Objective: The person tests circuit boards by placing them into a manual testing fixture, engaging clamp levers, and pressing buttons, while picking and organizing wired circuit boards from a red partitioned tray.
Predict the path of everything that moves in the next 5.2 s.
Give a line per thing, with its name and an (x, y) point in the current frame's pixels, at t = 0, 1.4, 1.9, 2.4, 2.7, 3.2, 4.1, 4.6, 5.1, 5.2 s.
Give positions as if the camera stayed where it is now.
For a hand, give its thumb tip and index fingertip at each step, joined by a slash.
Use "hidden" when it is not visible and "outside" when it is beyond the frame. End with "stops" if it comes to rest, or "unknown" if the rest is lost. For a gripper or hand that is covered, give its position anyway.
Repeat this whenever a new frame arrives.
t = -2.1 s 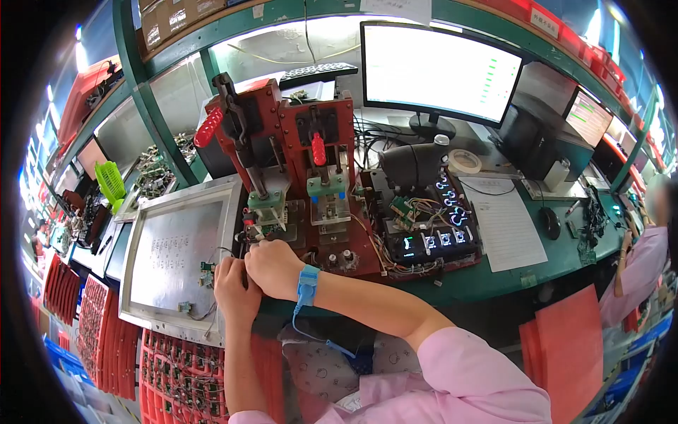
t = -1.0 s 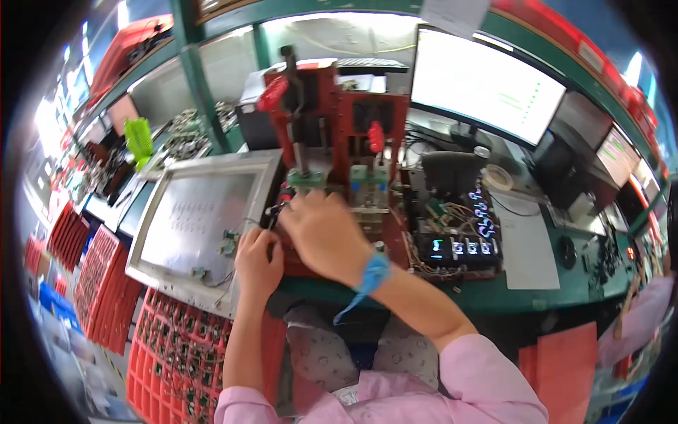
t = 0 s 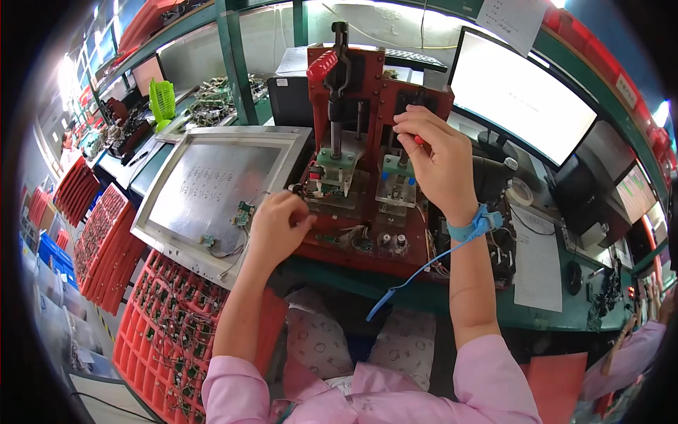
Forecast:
small toggle clamp lever with red handle: (417, 138) (418, 138) (418, 138) (418, 138) (417, 138) (418, 138) (417, 138) (419, 136) (426, 56) (425, 64)
left hand: (307, 217)/(303, 212) (296, 227)/(292, 223) (296, 226)/(294, 222) (298, 223)/(293, 223) (298, 225)/(296, 222) (301, 225)/(294, 222) (298, 225)/(294, 223) (299, 221)/(295, 218) (308, 219)/(305, 209) (331, 222)/(330, 206)

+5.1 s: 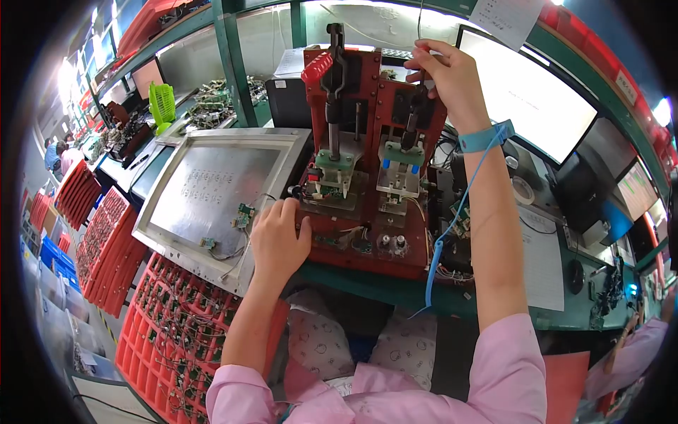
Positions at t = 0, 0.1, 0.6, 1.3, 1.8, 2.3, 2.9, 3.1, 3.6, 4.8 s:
small toggle clamp lever with red handle: (423, 55) (422, 64) (416, 77) (416, 77) (416, 77) (420, 75) (421, 72) (418, 78) stops
small green wired circuit board: hidden hidden (389, 199) (386, 206) (218, 201) (201, 238) stops
small green wired circuit board: (208, 243) (208, 243) (208, 243) (208, 243) (210, 245) (213, 248) (226, 216) (274, 202) (385, 209) (395, 198)
left hand: (307, 221)/(304, 211) (330, 223)/(329, 208) (389, 228)/(379, 199) (373, 220)/(366, 203) (213, 210)/(212, 206) (212, 255)/(209, 243) (229, 231)/(223, 215) (285, 214)/(280, 198) (368, 226)/(375, 222) (386, 225)/(386, 199)
right hand: (415, 50)/(411, 44) (414, 56)/(411, 50) (436, 152)/(439, 149) (391, 228)/(390, 226) (448, 146)/(452, 114) (424, 70)/(416, 57) (418, 71)/(408, 65) (422, 89)/(415, 63) (385, 238)/(378, 212) (398, 205)/(394, 199)

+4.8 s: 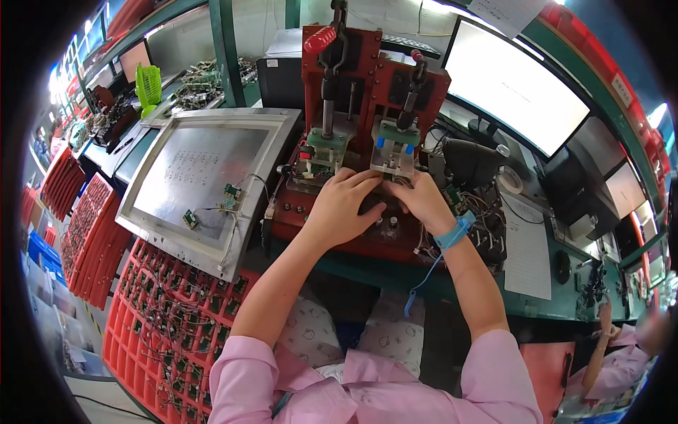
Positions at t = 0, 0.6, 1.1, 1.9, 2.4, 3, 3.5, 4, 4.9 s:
small toggle clamp lever with red handle: (417, 57) (417, 57) (433, 75) (416, 108) stops
left hand: (378, 206)/(379, 180) (377, 205)/(376, 180) (377, 212)/(375, 191) (293, 171)/(297, 161) (284, 212)/(279, 209) (278, 208)/(281, 205) (276, 208)/(283, 203) (277, 208)/(278, 203) (290, 218)/(288, 212)
right hand: (390, 186)/(387, 180) (442, 112)/(452, 84) (423, 87)/(415, 63) (324, 205)/(316, 199) (298, 213)/(299, 211) (293, 206)/(294, 204) (291, 205)/(294, 202) (288, 204)/(293, 202) (299, 227)/(299, 222)

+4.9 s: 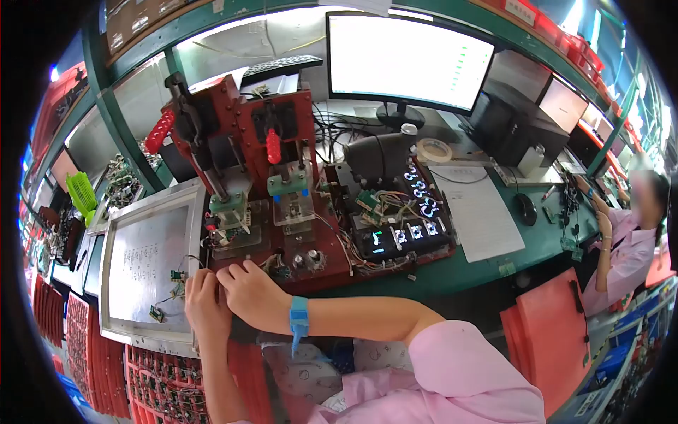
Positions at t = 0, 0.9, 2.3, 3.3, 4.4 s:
right hand: (236, 292)/(234, 287) (262, 301)/(248, 278) (266, 275)/(267, 271) (288, 289)/(275, 274) (297, 268)/(288, 262)

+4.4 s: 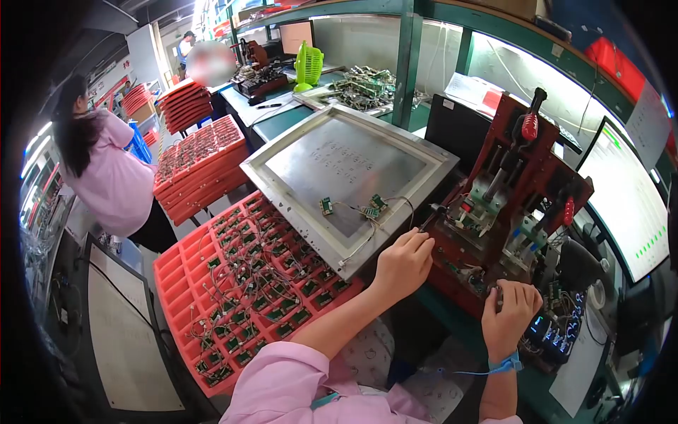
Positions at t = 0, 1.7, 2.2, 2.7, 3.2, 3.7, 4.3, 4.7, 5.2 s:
small toggle clamp lever with red handle: (569, 210) (569, 210) (569, 210) (569, 210) (569, 210) (569, 210) (563, 213) (582, 164) (577, 171)
right hand: (496, 293)/(499, 284) (500, 290)/(501, 290) (507, 296)/(509, 290) (511, 294)/(510, 290) (507, 294)/(507, 291) (556, 253)/(573, 230) (558, 211)/(567, 201) (588, 154)/(607, 139) (528, 271)/(530, 274)

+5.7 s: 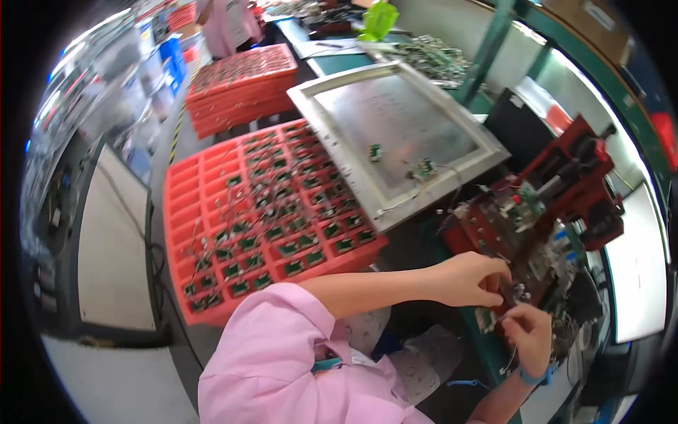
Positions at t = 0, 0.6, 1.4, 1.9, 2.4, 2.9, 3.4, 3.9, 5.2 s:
small green wired circuit board: (505, 294) (341, 279) (183, 269) stops
small green wired circuit board: (564, 310) (564, 310) (564, 310) (564, 310) (564, 310) (564, 313) (573, 311) (411, 332) (177, 250)
left hand: (488, 292)/(501, 272) (337, 288)/(342, 282) (177, 274)/(178, 268) (183, 270)/(182, 268) (181, 246)/(178, 238) (288, 229)/(293, 223) (328, 254)/(335, 248) (408, 342)/(423, 326) (172, 255)/(172, 251)
right hand: (507, 324)/(505, 322) (456, 299)/(454, 284) (441, 301)/(439, 292) (448, 307)/(446, 299) (564, 335)/(569, 329) (566, 328)/(572, 322) (574, 323)/(575, 319) (434, 347)/(427, 336) (436, 324)/(433, 310)

